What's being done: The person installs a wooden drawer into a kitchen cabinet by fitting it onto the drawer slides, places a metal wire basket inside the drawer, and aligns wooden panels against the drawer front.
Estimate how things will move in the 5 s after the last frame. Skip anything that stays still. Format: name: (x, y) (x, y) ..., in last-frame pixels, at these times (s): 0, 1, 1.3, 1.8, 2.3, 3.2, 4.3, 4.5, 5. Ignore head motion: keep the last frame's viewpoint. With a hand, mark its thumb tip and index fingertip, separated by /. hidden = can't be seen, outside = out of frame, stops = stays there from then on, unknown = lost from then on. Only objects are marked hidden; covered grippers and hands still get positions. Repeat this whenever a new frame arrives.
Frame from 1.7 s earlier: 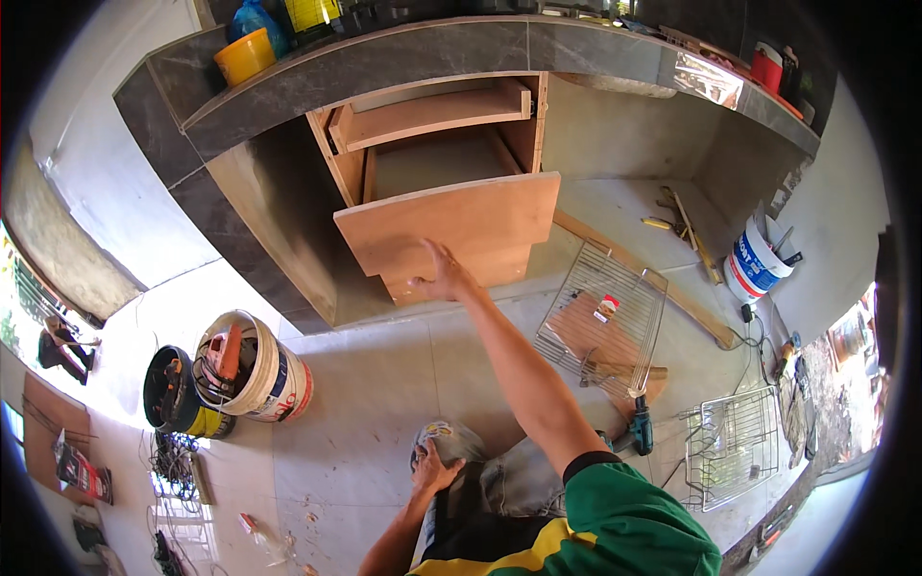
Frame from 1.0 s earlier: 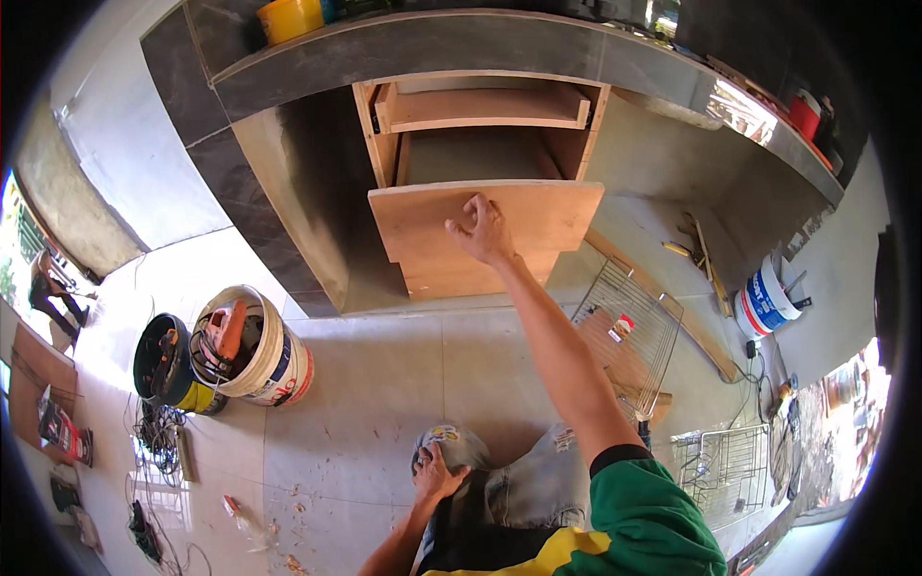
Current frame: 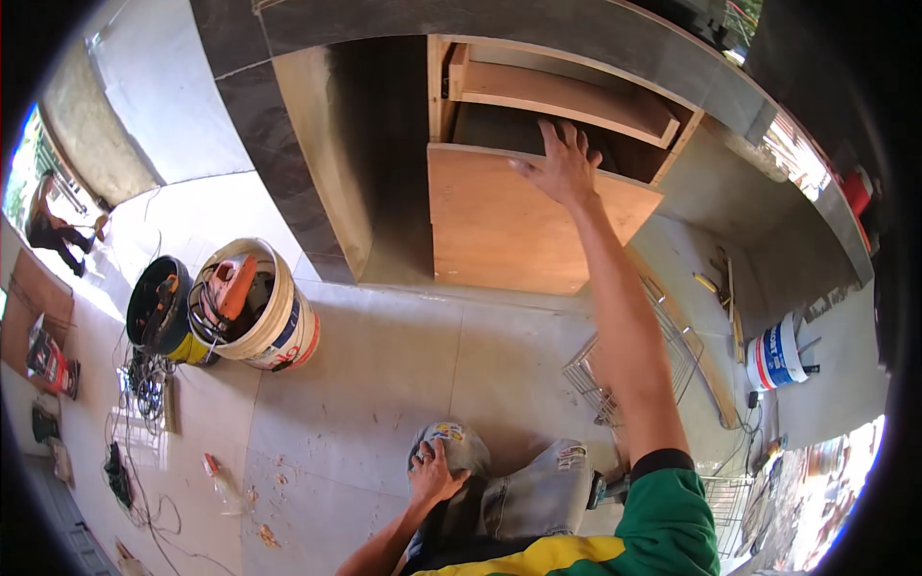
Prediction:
large wooden drawer: (536, 194) (538, 184) (535, 190) (544, 209) (536, 204) (505, 183) (505, 183) (513, 182) (508, 199)
wide metal wire basket: (641, 360) (641, 360) (641, 360) (641, 360) (641, 360) (641, 360) (648, 362) (653, 364) (660, 395)
left hand: (467, 474)/(435, 440) (472, 475)/(439, 440) (469, 472)/(436, 437) (470, 474)/(439, 438) (469, 473)/(437, 438) (452, 470)/(422, 432) (527, 313)/(515, 257) (577, 182)/(570, 135) (570, 199)/(543, 170)
right hand: (519, 165)/(545, 141) (523, 169)/(555, 143) (524, 175)/(545, 144) (531, 198)/(554, 170) (529, 194)/(554, 172) (522, 389)/(537, 383) (603, 408)/(591, 405) (616, 414)/(605, 410) (628, 468)/(618, 461)

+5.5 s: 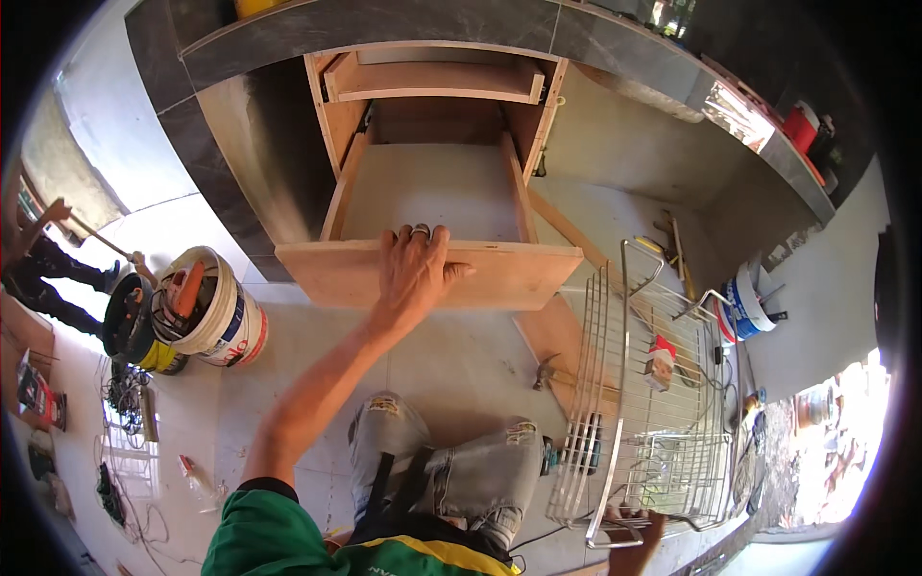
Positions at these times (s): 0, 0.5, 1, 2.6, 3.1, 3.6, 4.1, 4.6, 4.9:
large wooden drawer: (429, 259) (431, 306) (421, 305) (421, 305) (413, 284) (404, 300) (391, 303) (428, 220) (449, 195)
wide metal wire basket: (645, 396) (714, 404) (665, 360) (429, 211) (419, 202) (421, 204) (438, 145) stops
left hand: (468, 269)/(435, 242) (478, 337)/(444, 308) (494, 555)/(460, 401) (312, 234)/(290, 172) (299, 272)/(307, 280) (321, 302)/(290, 279) (346, 327)/(275, 294) (404, 291)/(345, 271) (474, 309)/(455, 282)
right hand: (659, 510)/(642, 505) (735, 547)/(714, 537) (737, 503)/(704, 519) (466, 261)/(448, 276) (454, 236)/(483, 218) (443, 251)/(484, 266) (495, 293)/(525, 295) (524, 468)/(530, 479) (522, 493)/(526, 502)

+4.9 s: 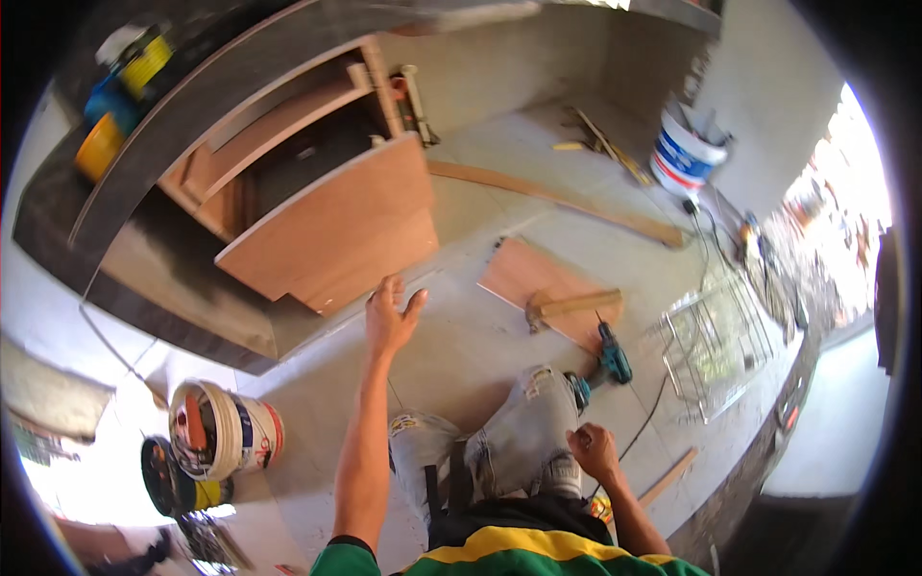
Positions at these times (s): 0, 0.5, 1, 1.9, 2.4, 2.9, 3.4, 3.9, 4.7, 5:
large wooden drawer: (334, 216) (311, 202) (297, 195) (315, 197) stops
wooden drawer with pink-marked edge: (372, 268) (372, 268) (372, 268) (401, 244) (365, 242) (362, 261) (407, 302) (385, 341) (356, 388) (340, 398)
metal wire dish rack basket: (713, 346) (713, 346) (713, 346) (713, 346) (709, 343) (707, 346) (717, 342) (739, 338) (475, 253) (394, 291)
left hand: (419, 299)/(391, 285) (374, 330)/(341, 309) (350, 258)/(340, 254) (408, 206)/(401, 200) (409, 201)/(404, 196) (414, 226)/(413, 223) (498, 316)/(502, 289) (392, 363)/(360, 348) (392, 412)/(348, 406) (370, 428)/(315, 424)
right hand: (567, 434)/(576, 440) (608, 428)/(612, 437) (636, 443)/(639, 453) (697, 358)/(710, 353) (679, 357)/(704, 330) (685, 355)/(701, 332) (701, 340)/(705, 334) (747, 330)/(754, 311) (472, 259)/(460, 242) (378, 295)/(376, 281)

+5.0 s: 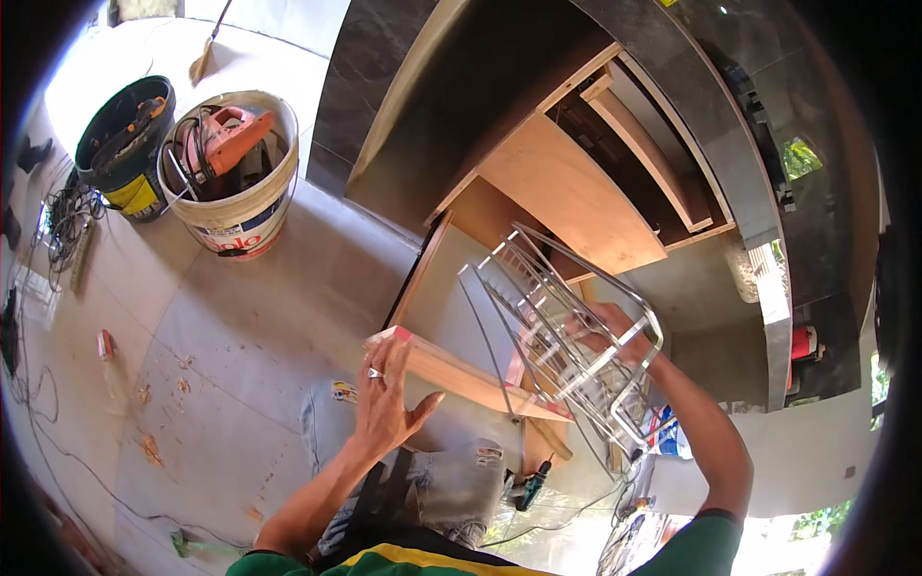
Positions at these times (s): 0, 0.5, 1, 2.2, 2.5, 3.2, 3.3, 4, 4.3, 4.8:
wooden drawer with pink-marked edge: (468, 360) (470, 359) (467, 353) (457, 361) (469, 366) (495, 299) (497, 277) (513, 248) stops
metal wire dish rack basket: (565, 338) (509, 278) (487, 292) (485, 295) (541, 259) (541, 259) (541, 259) hidden hidden hidden
left hand: (435, 395)/(406, 343) (437, 389)/(406, 333) (432, 379)/(405, 332) (424, 367)/(410, 325) (428, 410)/(403, 380) (498, 320)/(490, 306) (479, 337)/(474, 313) (411, 441)/(405, 431) (417, 441)/(410, 433) (425, 443)/(419, 434)
right hand: (569, 335)/(571, 323) (494, 275)/(503, 264) (453, 302)/(468, 289) (454, 328)/(464, 303) (498, 335)/(511, 311) (503, 523)/(500, 526) (495, 523)/(493, 524) (470, 493)/(472, 492) (473, 494)/(475, 491) (478, 492)/(479, 490)

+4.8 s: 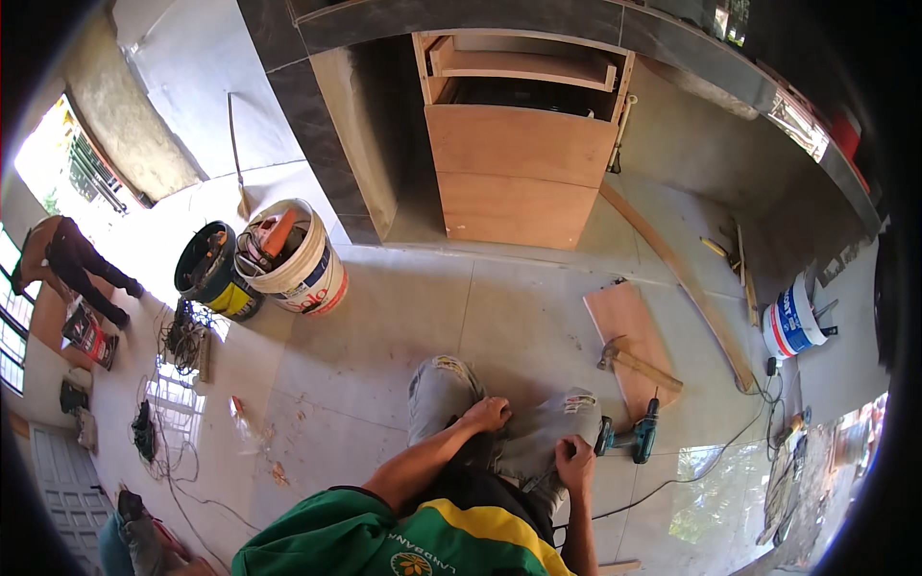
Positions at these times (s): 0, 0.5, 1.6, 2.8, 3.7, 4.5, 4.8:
left hand: (511, 412)/(506, 407) (480, 326)/(456, 305) (493, 118)/(471, 99) (436, 115)/(423, 121) (420, 150)/(420, 153) (409, 135)/(403, 135) (400, 170)/(398, 186)
right hand: (561, 442)/(564, 441) (641, 404)/(624, 412) (625, 177)/(630, 179) (615, 133)/(627, 140) (629, 161)/(634, 158) (632, 172)/(643, 178) (686, 356)/(688, 366)

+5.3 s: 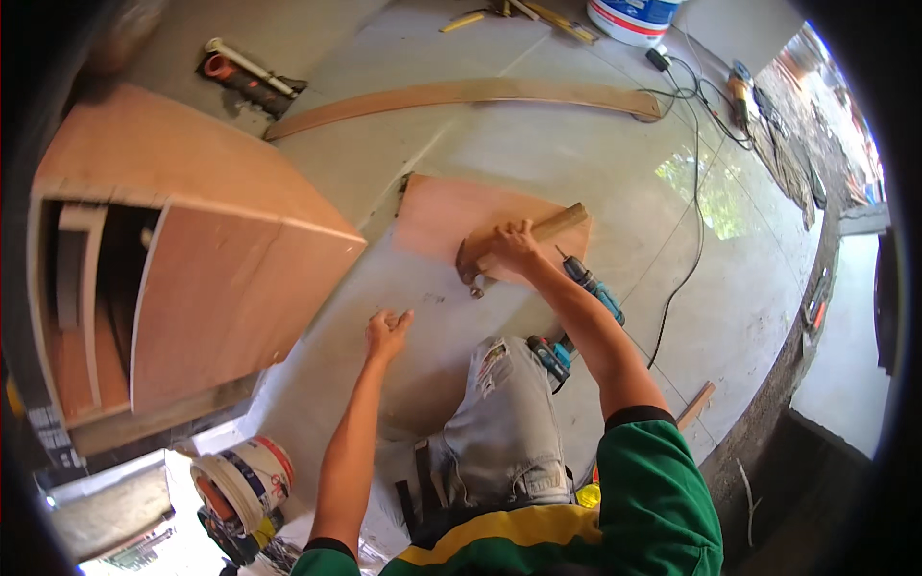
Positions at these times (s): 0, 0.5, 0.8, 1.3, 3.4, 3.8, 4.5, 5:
wooden-handled claw hammer: (521, 242) (611, 197) (644, 226) (644, 226) (644, 226) (644, 226) (644, 226) hidden
rectangular plywood panel: (483, 228) (491, 236) (485, 242) (489, 268) (69, 377) (64, 381) (61, 373) (75, 364)
teal cordless drill: (583, 305) (583, 305) (583, 305) (619, 325) (517, 443) stops
left hand: (407, 316)/(390, 317) (425, 244)/(389, 225) (422, 254)/(382, 236) (405, 308)/(402, 305) (95, 394)/(91, 396) (98, 388)/(98, 390) (110, 391)/(102, 395) (110, 387)/(103, 396)
right hand: (493, 259)/(486, 240) (598, 206)/(601, 190) (590, 272)/(608, 247) (607, 311)/(631, 290) (75, 212)/(96, 151) (99, 190)/(111, 153) (109, 187)/(124, 150) (104, 183)/(129, 141)

